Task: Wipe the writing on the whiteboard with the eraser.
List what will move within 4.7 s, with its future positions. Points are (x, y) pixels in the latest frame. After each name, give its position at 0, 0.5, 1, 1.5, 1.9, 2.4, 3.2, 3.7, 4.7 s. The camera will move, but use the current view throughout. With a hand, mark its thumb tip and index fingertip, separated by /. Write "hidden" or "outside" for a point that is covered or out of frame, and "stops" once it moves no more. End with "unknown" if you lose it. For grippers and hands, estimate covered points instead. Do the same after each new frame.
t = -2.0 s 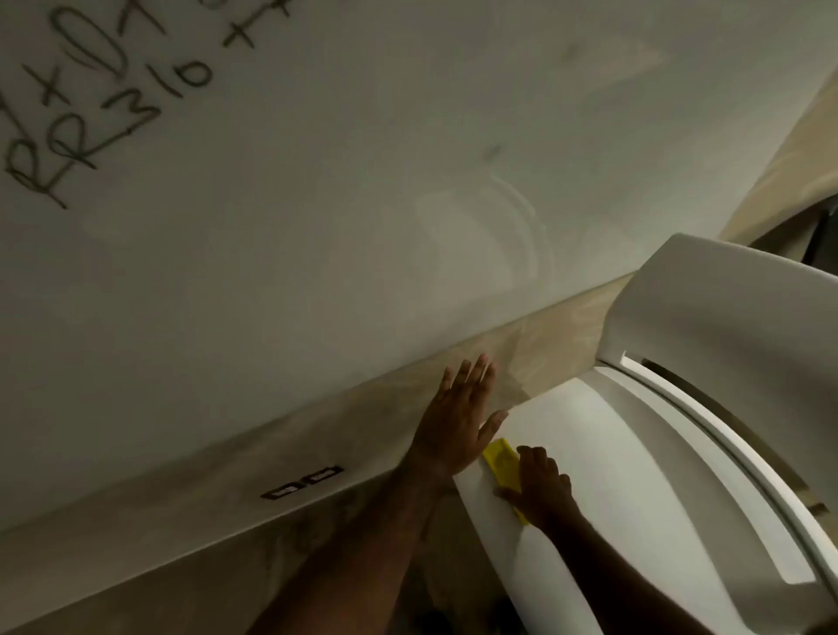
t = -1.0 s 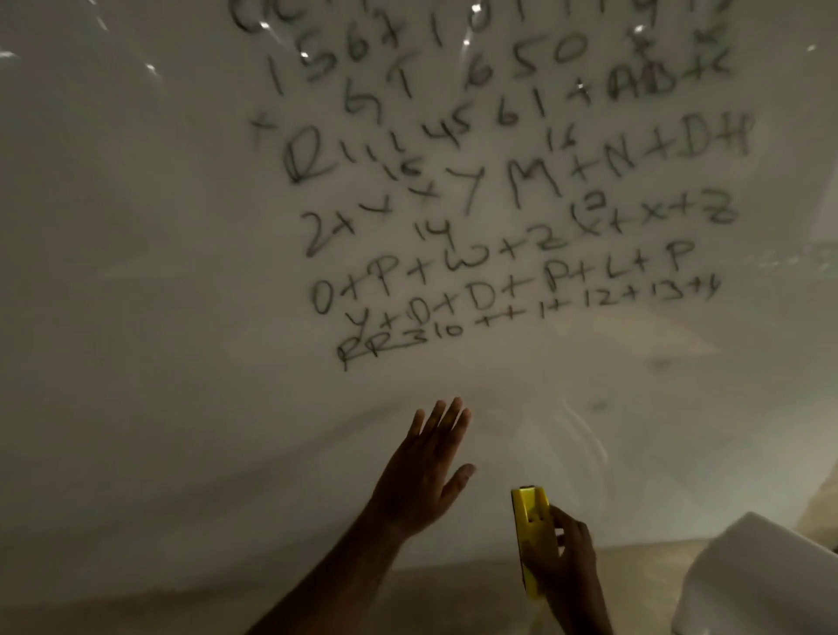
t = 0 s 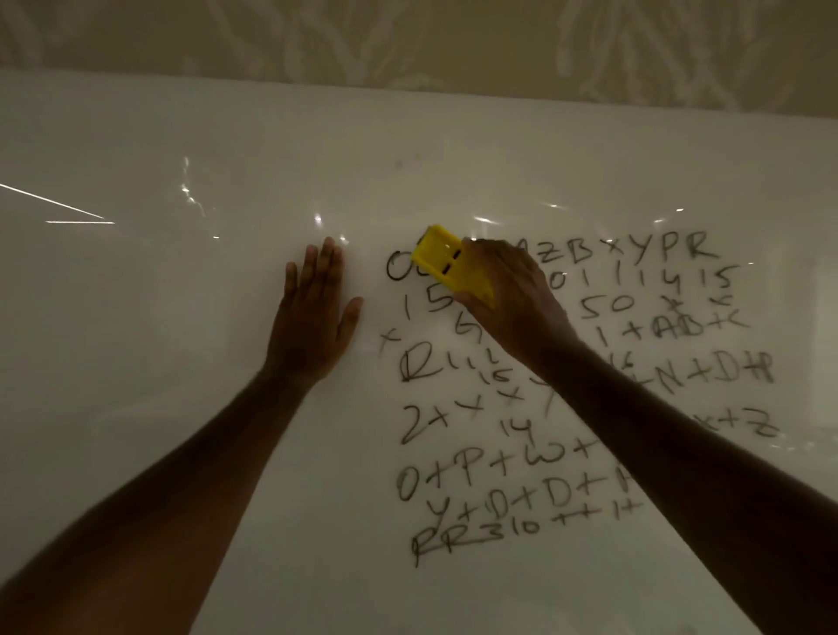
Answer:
yellow whiteboard eraser: (458, 266) (415, 241) (458, 275) (418, 309) (422, 257) (462, 230) (482, 295) (509, 264) (554, 238)
left hand: (355, 297)/(330, 250) (354, 302)/(328, 253) (349, 303)/(327, 254) (346, 304)/(326, 256) (347, 305)/(328, 256) (346, 306)/(327, 257) (347, 303)/(329, 255) (389, 268)/(364, 221) (442, 258)/(417, 208)
right hand: (459, 298)/(474, 245) (417, 266)/(417, 221) (465, 292)/(456, 250) (430, 322)/(416, 288) (429, 285)/(420, 246) (467, 247)/(462, 212) (493, 314)/(481, 276) (519, 291)/(512, 253) (559, 262)/(559, 222)

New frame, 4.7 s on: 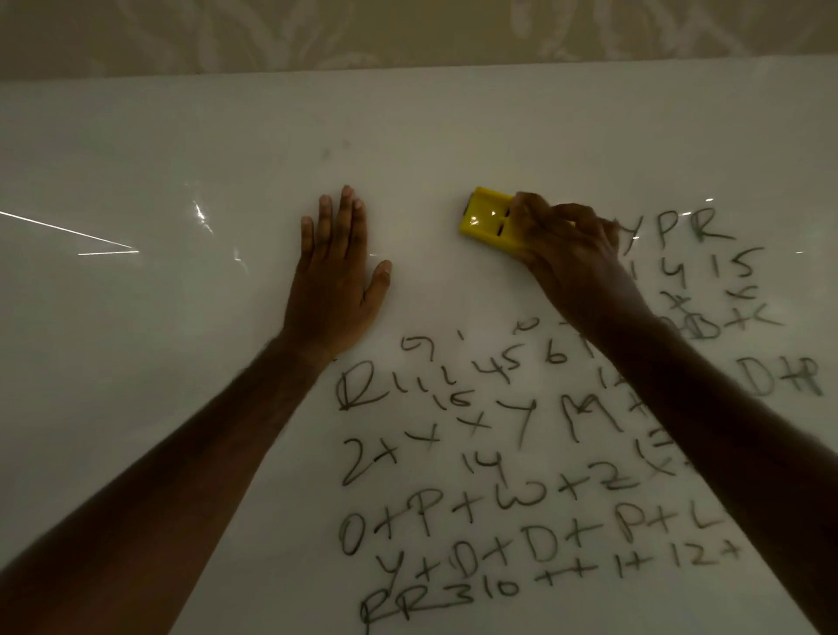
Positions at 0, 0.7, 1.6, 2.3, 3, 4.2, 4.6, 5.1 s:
yellow whiteboard eraser: (513, 227) (535, 259) (594, 210) (619, 251) (694, 247) (774, 242) (760, 301) (722, 329)
left hand: (382, 260)/(351, 203) (421, 256)/(387, 196) (465, 251)/(430, 187) (468, 254)/(435, 188) stops
right hand: (521, 255)/(519, 206) (551, 285)/(545, 238) (601, 242)/(596, 193) (634, 276)/(629, 229) (710, 264)/(709, 217) (775, 275)/(780, 228) (773, 324)/(781, 277) (732, 367)/(735, 312)

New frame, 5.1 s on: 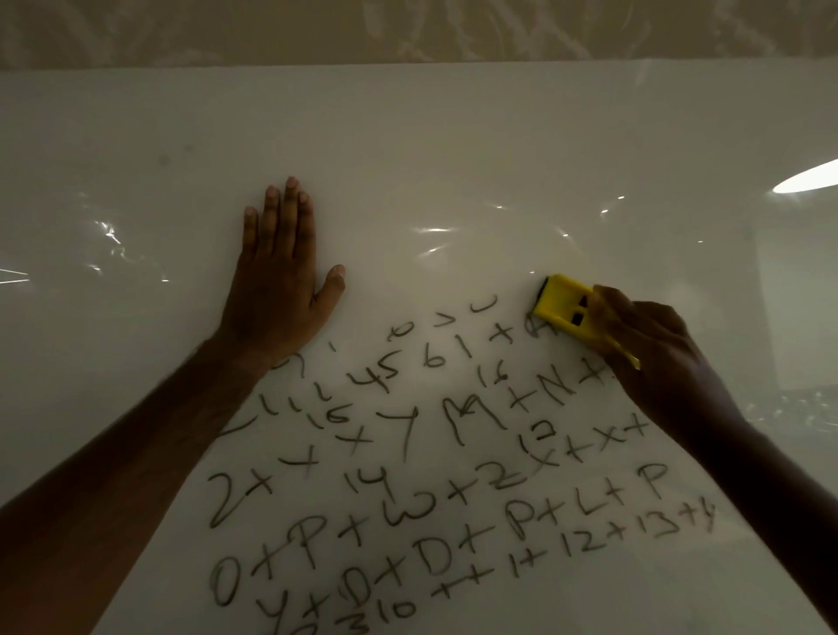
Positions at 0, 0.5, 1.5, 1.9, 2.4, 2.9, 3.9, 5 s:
yellow whiteboard eraser: (585, 318) (540, 328) (446, 324) (445, 284) (451, 291) (422, 337) (348, 382) (297, 386)
left hand: (336, 263)/(295, 193) (337, 265)/(300, 196) (333, 265)/(300, 196) (331, 266)/(300, 197) (285, 279)/(263, 213) (218, 300)/(192, 231) (156, 326)/(130, 256) (135, 351)/(104, 287)
right hand: (598, 354)/(594, 301) (561, 354)/(551, 308) (466, 358)/(453, 312) (456, 315)/(444, 267) (465, 319)/(454, 270) (433, 357)/(418, 314) (376, 396)/(340, 355) (332, 404)/(285, 366)

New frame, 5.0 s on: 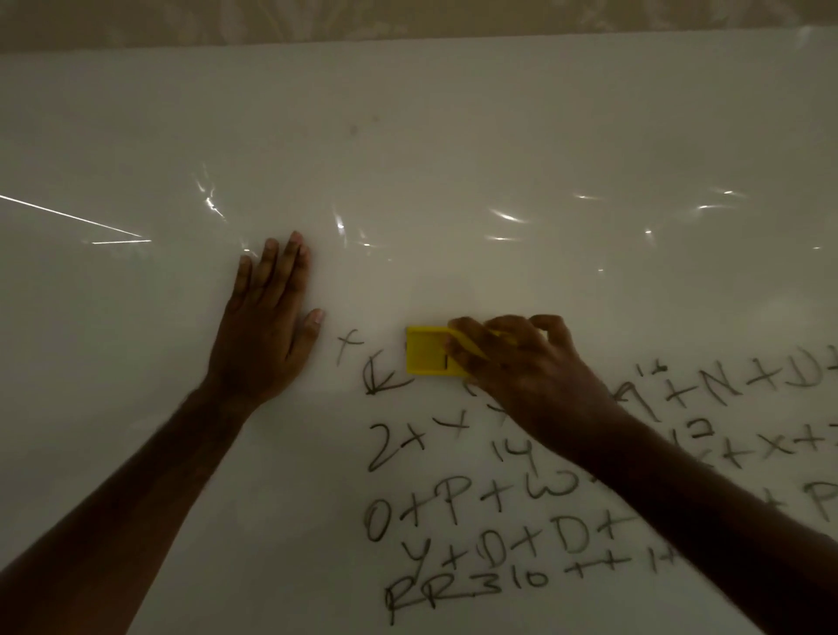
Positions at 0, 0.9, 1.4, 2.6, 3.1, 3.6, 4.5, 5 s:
yellow whiteboard eraser: (460, 352) (389, 369) (376, 369) (499, 393) (426, 451) (398, 460) (483, 380) (522, 378)
left hand: (314, 304)/(295, 245) (309, 303)/(292, 247) (303, 300)/(293, 248) (301, 306)/(288, 254) (298, 314)/(284, 261) (300, 322)/(278, 271) (366, 332)/(346, 278) (416, 319)/(403, 266)
right hand: (489, 373)/(454, 331) (426, 393)/(383, 350) (401, 387)/(361, 349) (532, 417)/(495, 375) (462, 468)/(416, 434) (426, 475)/(382, 448) (507, 417)/(482, 374) (540, 412)/(521, 366)

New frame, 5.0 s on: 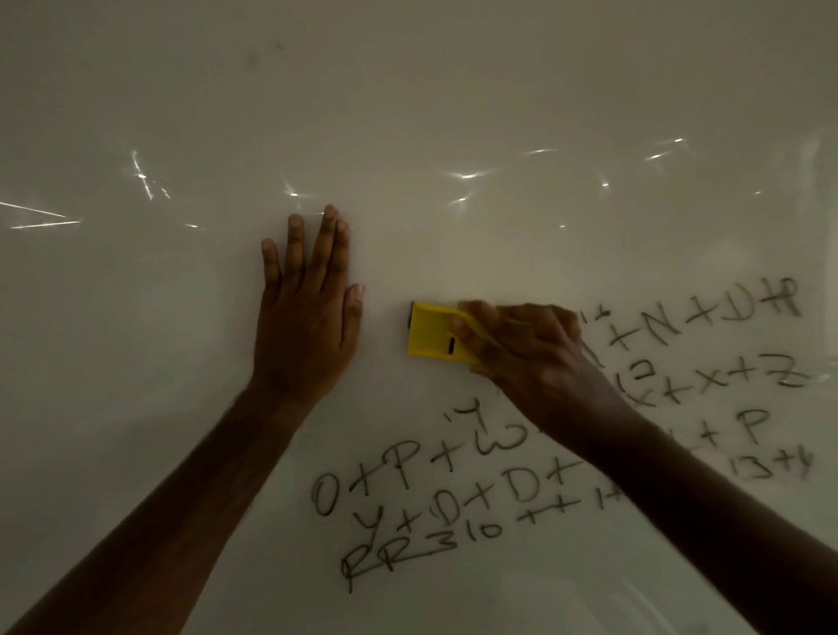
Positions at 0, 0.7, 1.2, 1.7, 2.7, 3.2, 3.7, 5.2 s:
yellow whiteboard eraser: (465, 335) (537, 363) (569, 356) (576, 323) (642, 275) (690, 261) (739, 234) (785, 316)
left hand: (349, 281)/(329, 222) (368, 280)/(344, 222) (414, 269)/(397, 208) (448, 269)/(435, 205) (460, 266)/(446, 202) (464, 264)/(453, 200) (469, 264)/(460, 199) (494, 262)/(489, 199)
right hand: (485, 369)/(463, 322) (564, 384)/(544, 337) (591, 389)/(573, 340) (601, 356)/(590, 308) (658, 319)/(660, 268) (708, 299)/(710, 242) (747, 280)/(752, 225) (791, 352)/(795, 299)

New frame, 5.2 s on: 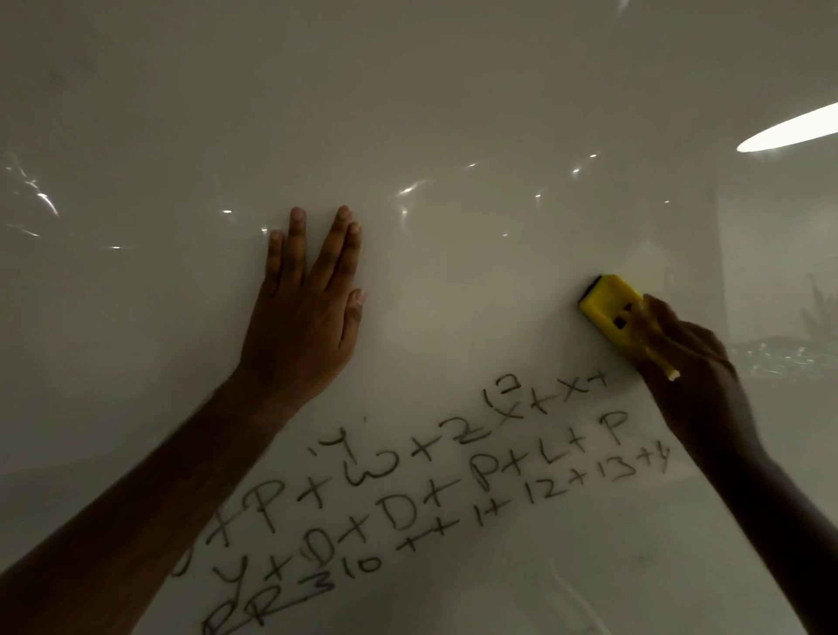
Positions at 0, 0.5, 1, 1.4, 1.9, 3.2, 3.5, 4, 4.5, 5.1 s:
yellow whiteboard eraser: (627, 323) (554, 338) (525, 345) (540, 358) (533, 399) (362, 416) (389, 465) (367, 483) (301, 494) (259, 518)
left hand: (352, 286)/(341, 222) (354, 287)/(343, 223) (354, 285)/(344, 224) (355, 286)/(345, 224) (355, 287)/(346, 225) (228, 334)/(198, 268) (227, 335)/(200, 268) (223, 342)/(198, 275) (205, 357)/(181, 290) (142, 388)/(114, 319)
right hand: (633, 357)/(634, 308) (561, 376)/(564, 326) (536, 376)/(538, 328) (549, 390)/(539, 346) (552, 419)/(529, 377) (389, 440)/(357, 401) (416, 474)/(376, 441) (396, 506)/(350, 475) (340, 514)/(291, 485) (294, 539)/(251, 507)

